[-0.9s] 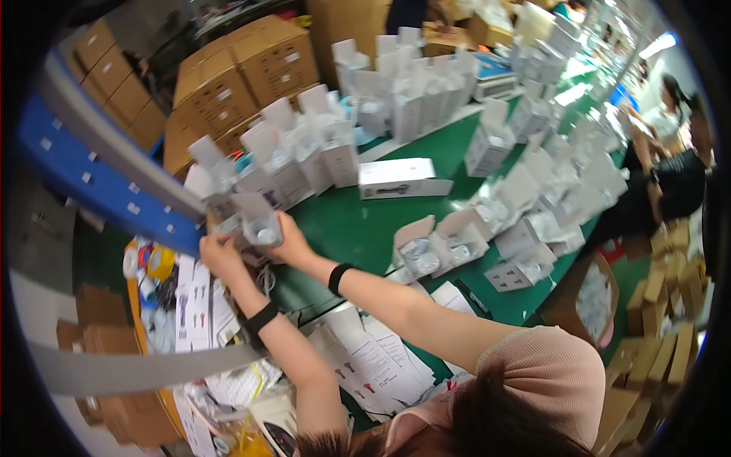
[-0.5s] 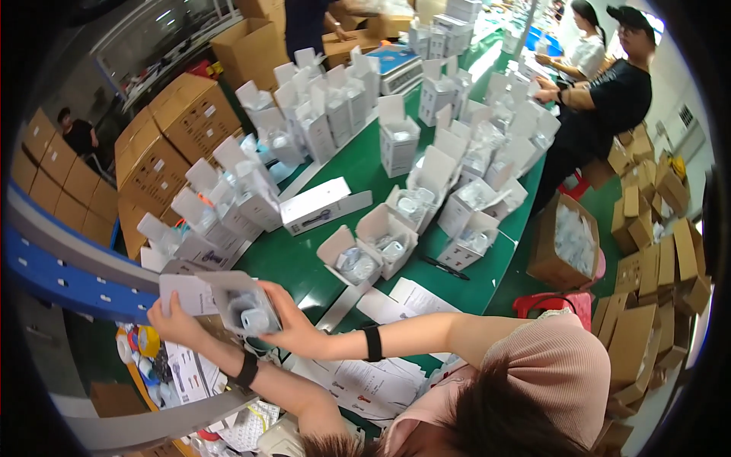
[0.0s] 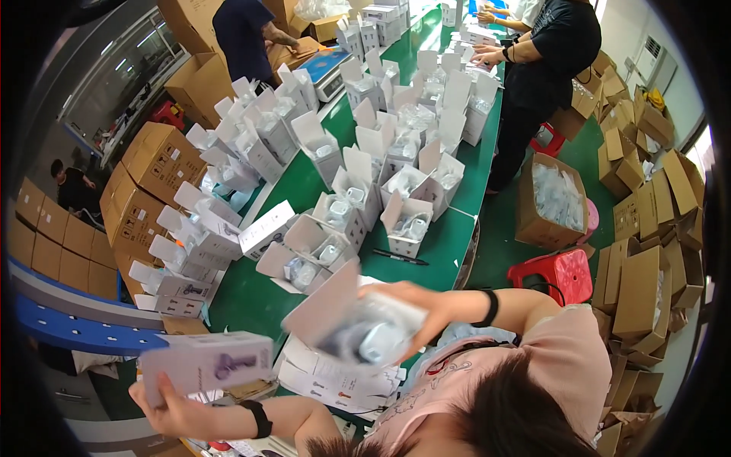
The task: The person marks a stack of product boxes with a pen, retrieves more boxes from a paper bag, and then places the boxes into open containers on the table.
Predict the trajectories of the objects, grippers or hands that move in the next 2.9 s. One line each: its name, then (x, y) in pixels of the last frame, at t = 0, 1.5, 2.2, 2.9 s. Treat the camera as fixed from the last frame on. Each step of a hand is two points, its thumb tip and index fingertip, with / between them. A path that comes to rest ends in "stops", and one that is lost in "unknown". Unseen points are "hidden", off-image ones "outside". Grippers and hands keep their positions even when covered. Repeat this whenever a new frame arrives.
white product box with open flap: (360, 326) (477, 204) (362, 220) hidden
white product box with open flap: (211, 363) (437, 191) (437, 191) hidden
white product box with open flap: (267, 228) (267, 228) (256, 274) (238, 297)
white product box with open flap: (219, 228) (219, 228) (219, 228) (216, 260)
left hand: (159, 373)/(156, 379) (350, 262)/(336, 256) (258, 278)/(248, 254) (238, 305)/(212, 307)
right hand: (402, 361)/(355, 296) (476, 228)/(474, 216) (360, 207)/(340, 199) (197, 264)/(201, 255)

